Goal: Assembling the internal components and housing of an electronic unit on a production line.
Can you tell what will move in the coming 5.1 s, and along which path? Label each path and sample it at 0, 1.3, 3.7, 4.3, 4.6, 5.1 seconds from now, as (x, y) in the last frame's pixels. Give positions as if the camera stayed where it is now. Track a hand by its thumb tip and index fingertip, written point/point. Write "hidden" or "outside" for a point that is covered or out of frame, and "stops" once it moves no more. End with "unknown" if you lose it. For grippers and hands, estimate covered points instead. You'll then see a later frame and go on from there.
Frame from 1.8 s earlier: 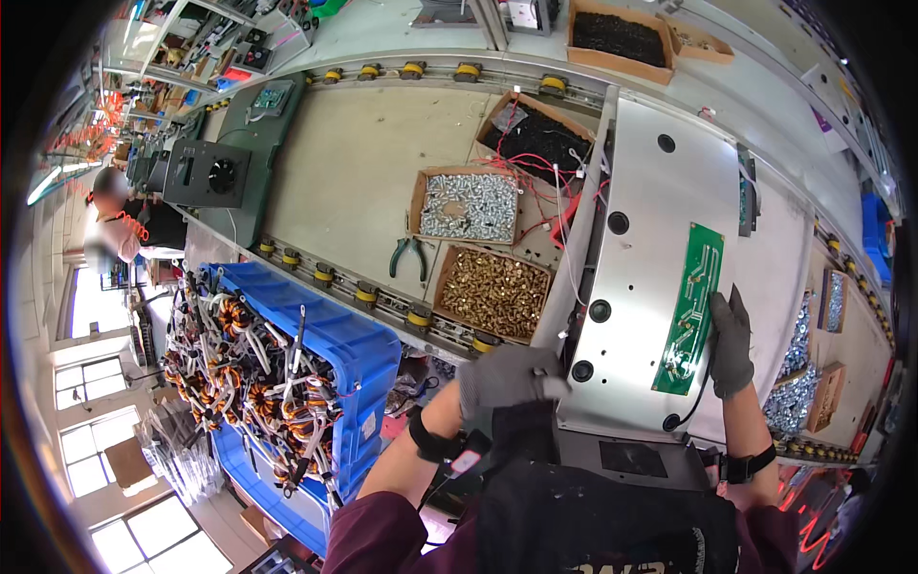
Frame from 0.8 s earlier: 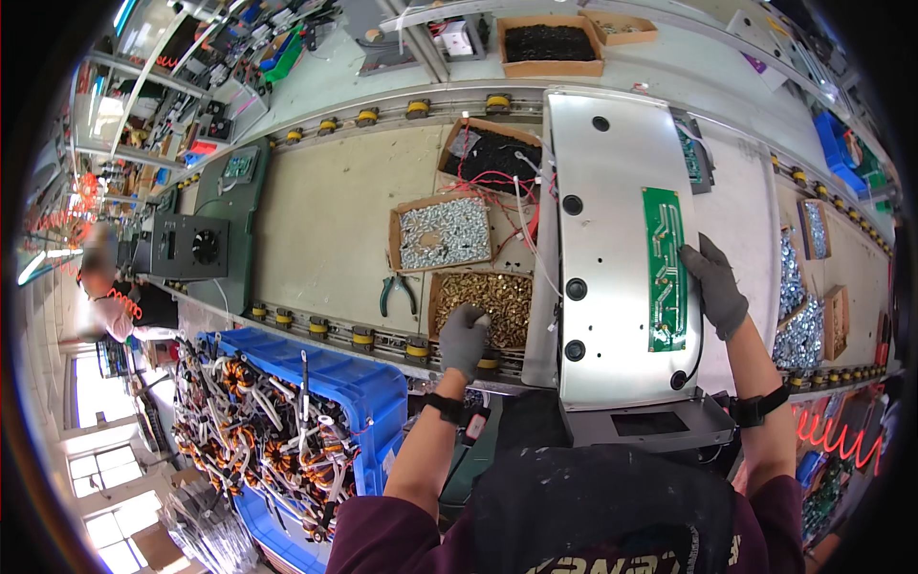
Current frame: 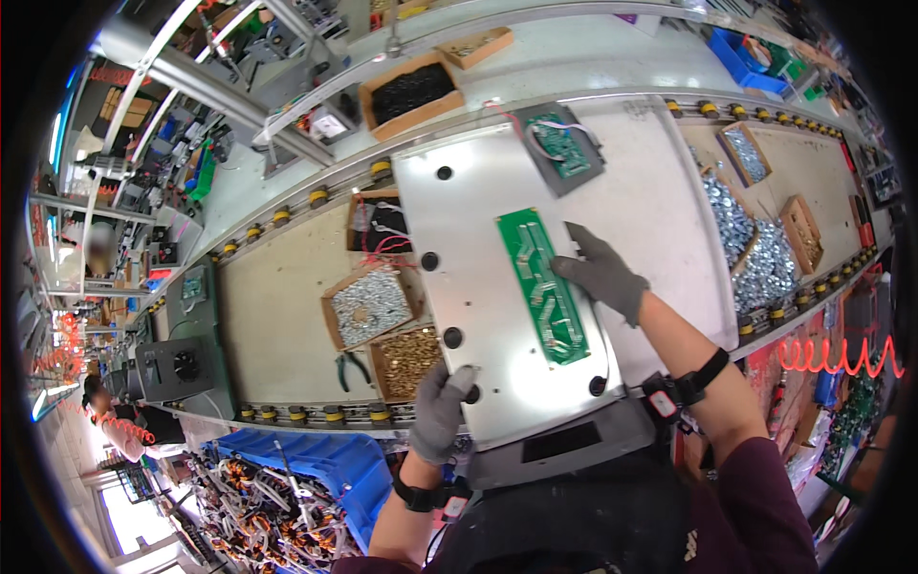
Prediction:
metal electronic unit with green circuit board: (502, 294) (664, 256) (689, 263) (681, 260) (676, 261) (667, 271)
slim straight pneumatic screwdriver: hidden (731, 415) (747, 257) (753, 255) (749, 259) (744, 270)
left hand: (465, 374)/(469, 368) (641, 341)/(643, 337) (676, 349)/(654, 360) (661, 357)/(634, 363) (661, 357)/(636, 359) (651, 370)/(630, 369)
right hand: (550, 265)/(554, 235) (729, 442)/(737, 412) (741, 228)/(734, 251) (759, 241)/(739, 245) (754, 233)/(736, 254) (751, 245)/(734, 268)

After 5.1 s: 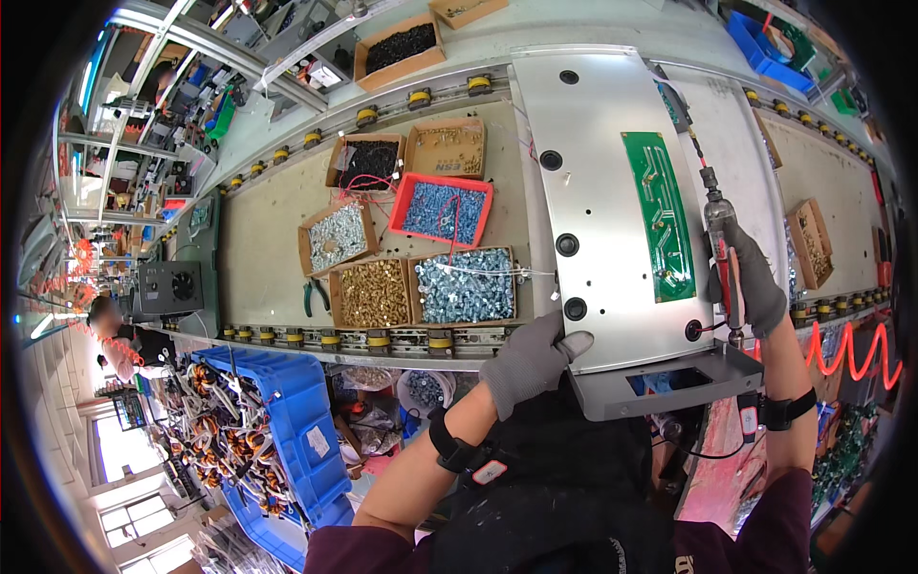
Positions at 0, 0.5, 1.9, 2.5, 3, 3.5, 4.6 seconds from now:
metal electronic unit with green circuit board: (614, 222) (623, 240) (622, 238) (628, 239) (628, 239) (628, 239) (600, 219)
slim straight pneumatic screwdriver: (724, 251) (791, 293) (568, 446) (560, 481) (585, 486) (609, 486) (676, 442)
left hand: (588, 337)/(572, 334) (580, 330)/(560, 326) (569, 320)/(551, 315) (567, 385)/(567, 396) (613, 401)/(601, 416) (640, 406)/(620, 411) (537, 399)/(536, 382)
right hand: (735, 222)/(713, 247) (816, 287)/(782, 257) (533, 465)/(586, 426) (526, 504)/(571, 461) (555, 508)/(595, 468) (586, 510)/(611, 466) (650, 466)/(680, 428)

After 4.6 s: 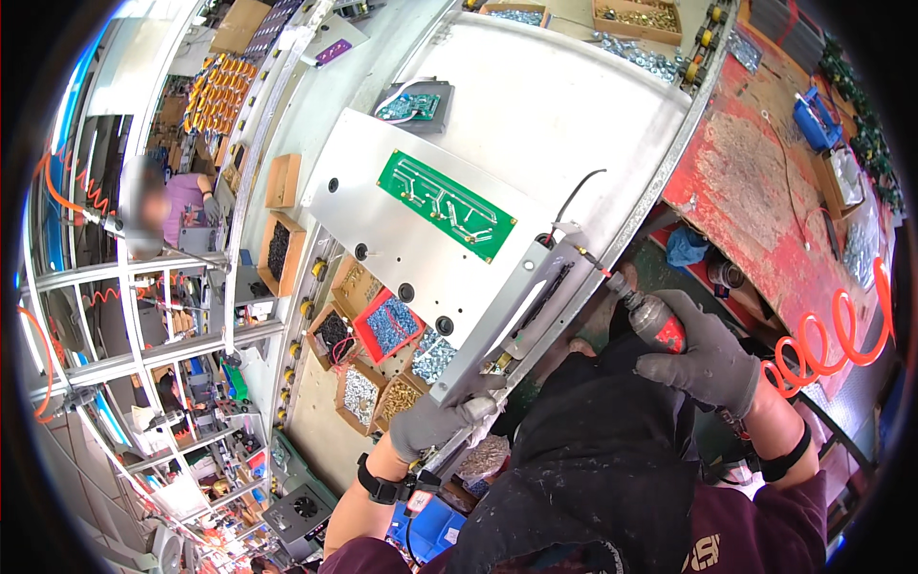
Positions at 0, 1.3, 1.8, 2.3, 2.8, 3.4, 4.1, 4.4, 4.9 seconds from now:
metal electronic unit with green circuit board: (430, 244) (418, 223) stops
slim straight pneumatic screwdriver: (657, 324) (664, 304) hidden hidden hidden hidden hidden hidden hidden
red pistol-grip pneumatic driver: hidden hidden hidden hidden outside (209, 234) (210, 250) (215, 248) (246, 234)
small blue screw: hidden hidden hidden hidden hidden hidden (339, 269) (305, 300) (305, 301)
left hand: (494, 403)/(504, 386) (525, 203)/(512, 188) (370, 316)/(368, 314) (412, 310)/(408, 306) (370, 325)/(374, 318) (326, 317)/(339, 308) (319, 280)/(361, 270) (328, 280)/(379, 282) (398, 310)/(396, 305)
right hand: (643, 371)/(655, 306) (649, 352)/(662, 269) (756, 215)/(751, 204) (762, 168)/(772, 157) outside (194, 244)/(194, 207) (208, 268)/(211, 230) (208, 269)/(217, 224) (238, 252)/(250, 211)

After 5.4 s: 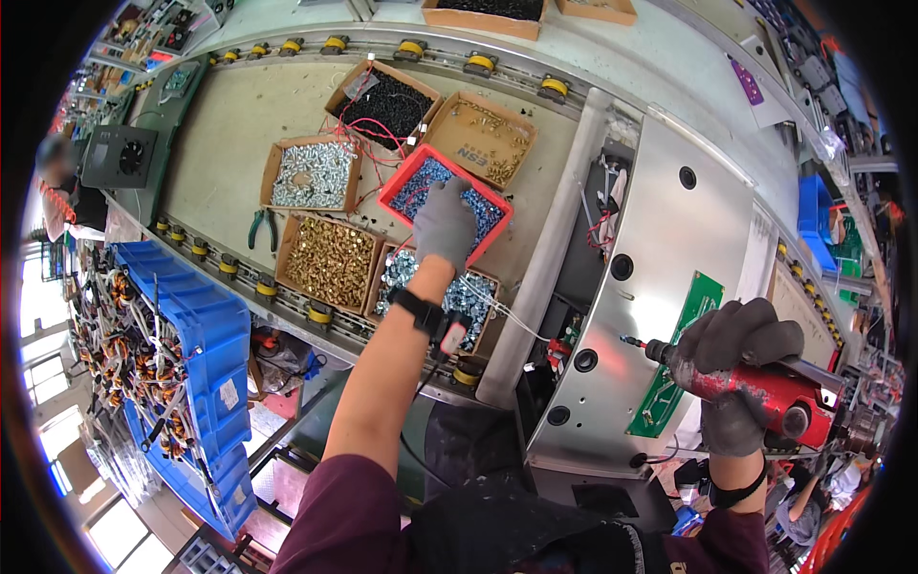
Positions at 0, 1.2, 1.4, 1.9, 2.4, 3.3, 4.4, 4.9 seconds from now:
metal electronic unit with green circuit board: (653, 319) (631, 333) (635, 330) (630, 328) (631, 326) (622, 338) (626, 346) (621, 340)
red pistol-grip pneumatic driver: (753, 390) (725, 408) (717, 419) (708, 436) (710, 427) (698, 425) (679, 542) (643, 527)
small blue screw: (625, 339) (606, 351) stops
left hand: (467, 208)/(469, 203) (591, 342)/(558, 347) (592, 345)/(560, 353) (595, 345)/(569, 357) (600, 349)/(569, 360) (529, 325)/(543, 316) (548, 359)/(546, 354) (536, 370)/(537, 367)
right hand: (719, 415)/(750, 356) (678, 422)/(715, 372) (659, 422)/(702, 382) (656, 444)/(695, 394) (662, 435)/(706, 389) (656, 449)/(696, 398) (636, 564)/(672, 524) (596, 537)/(616, 509)

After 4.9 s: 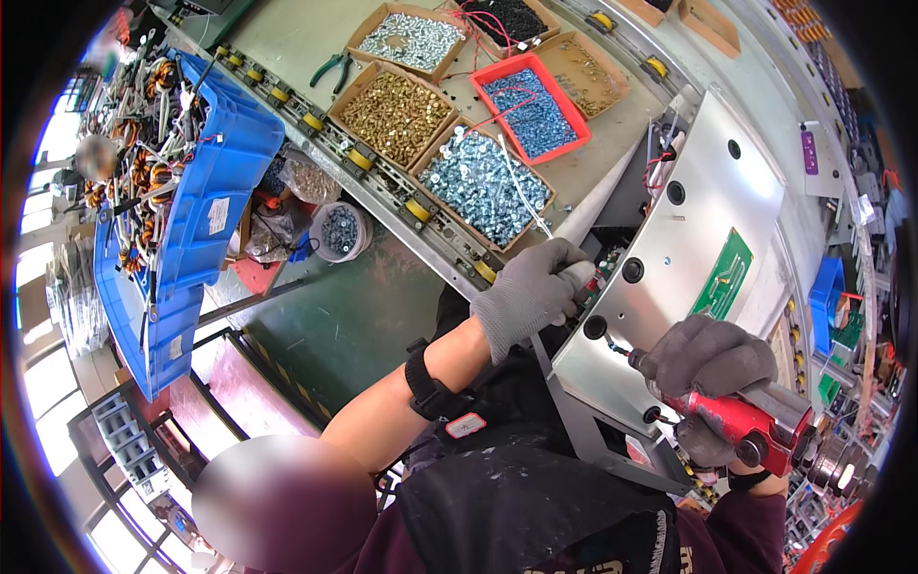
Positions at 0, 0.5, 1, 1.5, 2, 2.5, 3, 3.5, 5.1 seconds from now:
metal electronic unit with green circuit board: (681, 261) (691, 264) (683, 269) (683, 269) (691, 276) (687, 273) (692, 257) (698, 253) (737, 189)
red pistol-grip pneumatic driver: (732, 416) (723, 446) (734, 483) hidden hidden hidden hidden hidden hidden
white wire with connector: (522, 191) (522, 191) (522, 191) (576, 182) hidden hidden hidden hidden hidden
left hand: (586, 268)/(581, 273) (587, 271)/(583, 273) (587, 154)/(560, 162) (560, 141)/(562, 144) (603, 276)/(605, 274) (602, 291)/(603, 295) (597, 293)/(606, 296) (609, 296)/(614, 309) (710, 173)/(722, 184)
right hand: (670, 434)/(701, 393) (644, 456)/(675, 428) (717, 470)/(734, 458) (596, 492)/(611, 494) (749, 495)/(775, 470) (682, 308)/(689, 269) (655, 317)/(664, 280) (632, 319)/(628, 296) (724, 212)/(743, 193)

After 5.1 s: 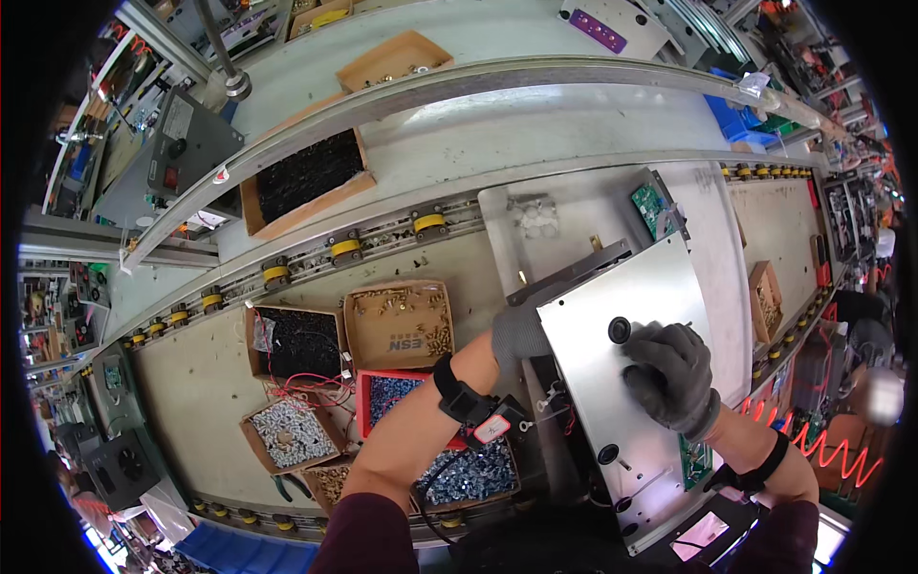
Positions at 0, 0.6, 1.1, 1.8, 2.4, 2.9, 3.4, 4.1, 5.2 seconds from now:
metal electronic unit with green circuit board: (631, 395) (626, 387) (621, 390) (619, 389) (620, 387) (616, 389) (613, 388) (614, 387) (645, 398)
left hand: (589, 334)/(605, 312) (570, 351)/(592, 308) (565, 358)/(571, 309) (555, 363)/(568, 314) (551, 360)/(573, 322) (556, 359)/(587, 336) (538, 371)/(567, 334) (554, 355)/(569, 319) (559, 314)/(555, 292)
right hand: (633, 373)/(637, 347) (623, 371)/(627, 350) (628, 367)/(631, 348) (620, 374)/(618, 346) (620, 373)/(620, 345) (619, 378)/(614, 345) (619, 372)/(617, 340) (622, 372)/(620, 333) (621, 341)/(619, 327)

